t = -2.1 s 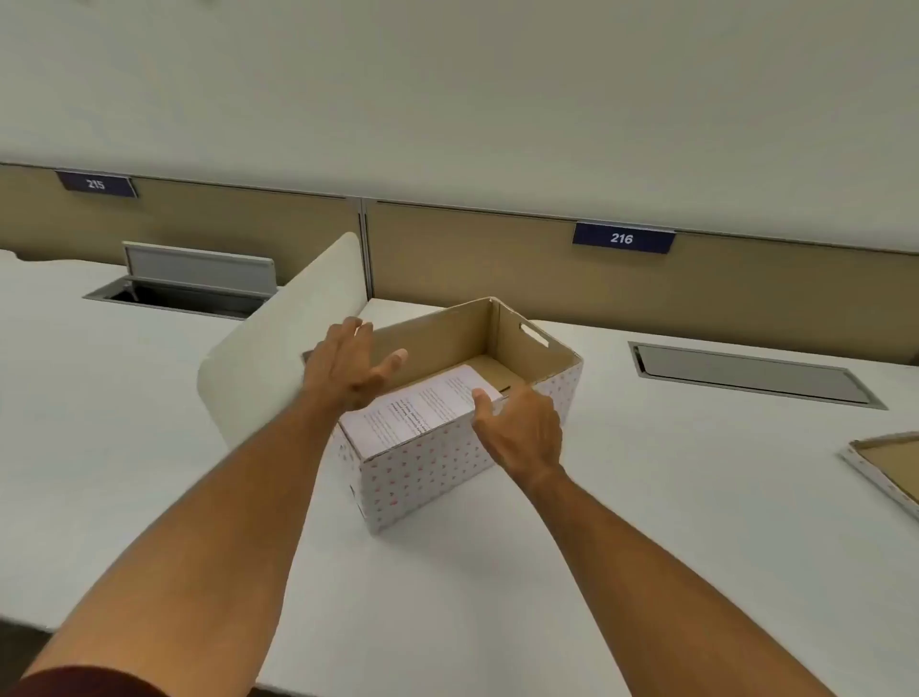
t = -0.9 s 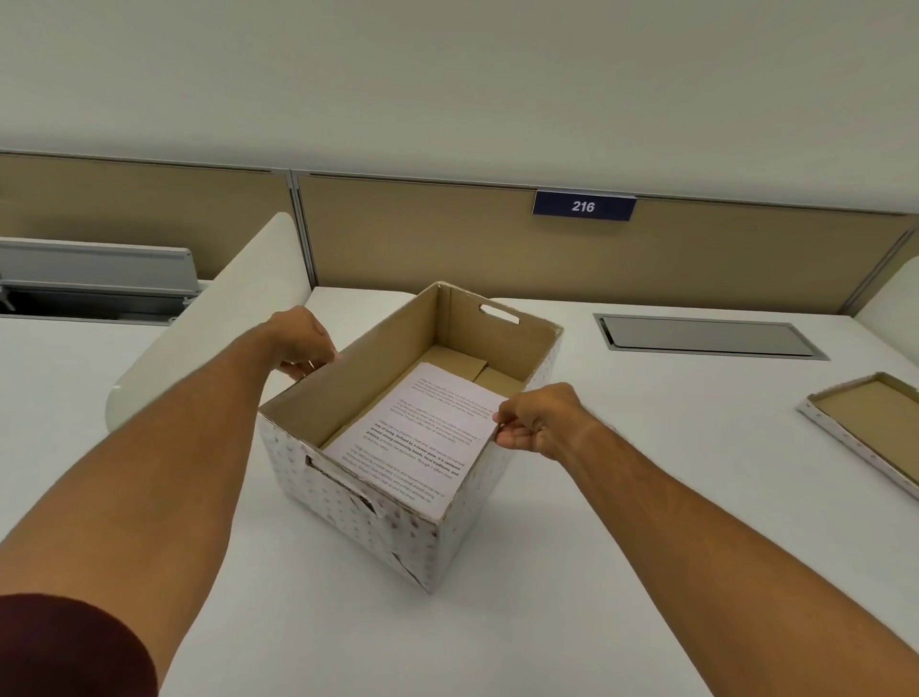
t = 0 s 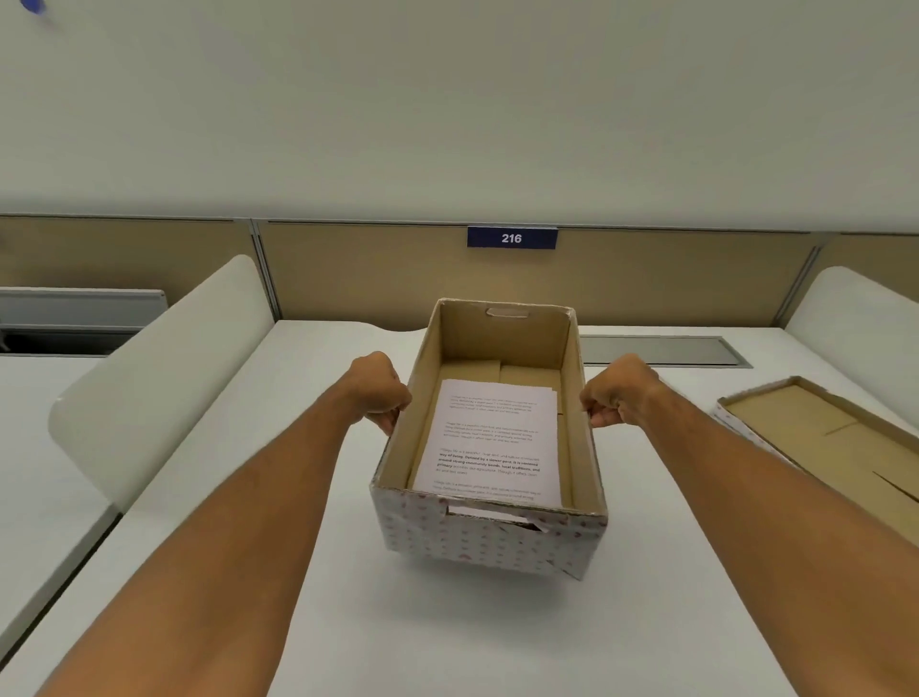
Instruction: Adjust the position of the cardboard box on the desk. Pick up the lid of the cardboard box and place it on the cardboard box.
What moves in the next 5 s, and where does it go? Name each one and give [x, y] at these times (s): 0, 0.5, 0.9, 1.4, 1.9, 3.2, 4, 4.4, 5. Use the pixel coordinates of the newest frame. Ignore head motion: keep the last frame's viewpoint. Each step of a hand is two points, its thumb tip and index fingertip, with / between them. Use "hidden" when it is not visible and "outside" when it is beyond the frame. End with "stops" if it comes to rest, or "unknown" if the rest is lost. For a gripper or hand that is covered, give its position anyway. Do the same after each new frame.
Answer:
heart-patterned cardboard box: [491, 443] [591, 451] [581, 449] stops
heart-patterned cardboard lid: [833, 446] [833, 446] [833, 446] [833, 446] [833, 446] outside [901, 438] outside [849, 369]
left hand: [409, 401]/[403, 405] [500, 413]/[493, 421] [490, 414]/[486, 421] [478, 421]/[478, 428] [600, 400]/[556, 345] [804, 490]/[747, 427] [788, 465]/[744, 429] [775, 438]/[743, 437] [717, 372]/[720, 375]
right hand: [591, 403]/[592, 404] [663, 401]/[669, 402] [650, 403]/[653, 402] [641, 403]/[647, 405] [644, 412]/[678, 366] [833, 483]/[838, 484] [875, 401]/[873, 410] outside outside

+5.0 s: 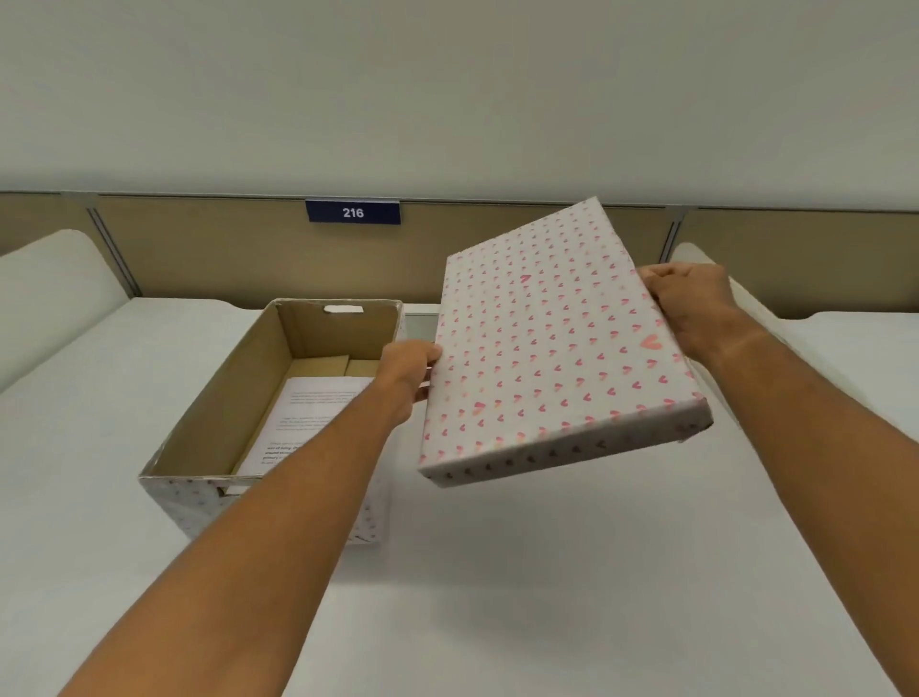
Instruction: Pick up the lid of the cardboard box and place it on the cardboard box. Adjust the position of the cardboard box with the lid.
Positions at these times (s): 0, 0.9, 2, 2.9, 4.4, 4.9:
heart-patterned cardboard box: [280, 417] [280, 417] [280, 417] [280, 417] [280, 417] [263, 509]
heart-patterned cardboard lid: [553, 345] [204, 367] [189, 354] [194, 361] [197, 369] [199, 372]
left hand: [433, 349]/[439, 351] [213, 346]/[204, 346] [227, 350]/[216, 351] [231, 354]/[223, 358] [221, 376]/[212, 376] [219, 377]/[214, 380]
right hand: [632, 271]/[627, 283] [400, 335]/[408, 334] [384, 351]/[398, 352] [374, 355]/[393, 355] [376, 370]/[385, 372] [371, 370]/[384, 374]

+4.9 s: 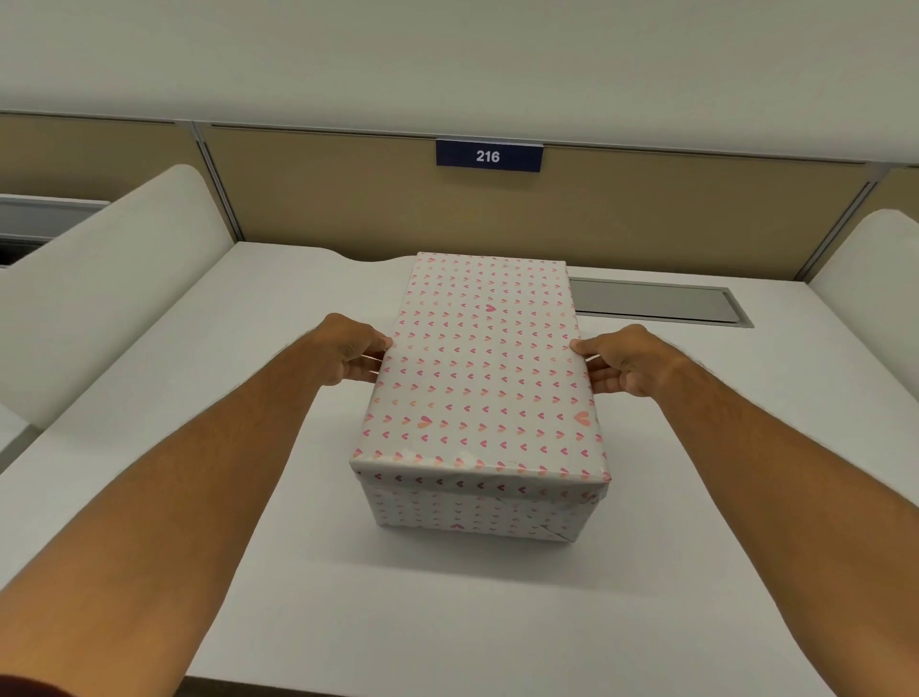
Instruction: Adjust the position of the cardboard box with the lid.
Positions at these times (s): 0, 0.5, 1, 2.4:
heart-patterned cardboard box: [477, 503] [473, 496] [379, 457] [192, 345]
heart-patterned cardboard lid: [485, 366] [482, 359] [380, 321] [218, 254]
left hand: [398, 348]/[390, 350] [389, 334]/[386, 338] [277, 308]/[280, 307] [128, 208]/[153, 241]
right hand: [565, 350]/[579, 356] [561, 339]/[567, 346] [467, 295]/[474, 300] [285, 242]/[296, 245]

